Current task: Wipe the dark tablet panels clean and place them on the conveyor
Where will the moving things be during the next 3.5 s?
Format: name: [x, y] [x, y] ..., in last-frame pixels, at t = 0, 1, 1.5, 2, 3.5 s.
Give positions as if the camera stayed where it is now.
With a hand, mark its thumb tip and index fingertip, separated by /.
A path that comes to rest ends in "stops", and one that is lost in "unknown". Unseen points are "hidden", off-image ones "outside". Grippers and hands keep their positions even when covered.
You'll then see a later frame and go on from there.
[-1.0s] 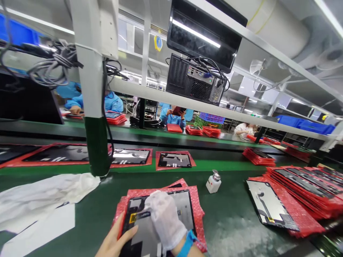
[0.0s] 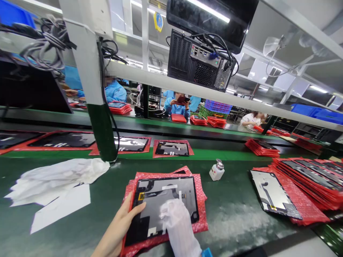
dark tablet panel on red bubble sleeve: [162, 207] [180, 165] [161, 147] stops
white wiping cloth: [169, 212] hidden hidden [172, 195] [186, 168]
glossy black tablet panel: hidden [165, 197] [165, 197] [165, 197] [162, 189]
dark tablet panel on red bubble sleeve: [173, 148] [195, 146] [200, 146] stops
left hand: [148, 198]/[143, 184] [169, 155]/[165, 144] [192, 137]/[191, 137] [143, 159]/[140, 157] [143, 189]/[141, 191]

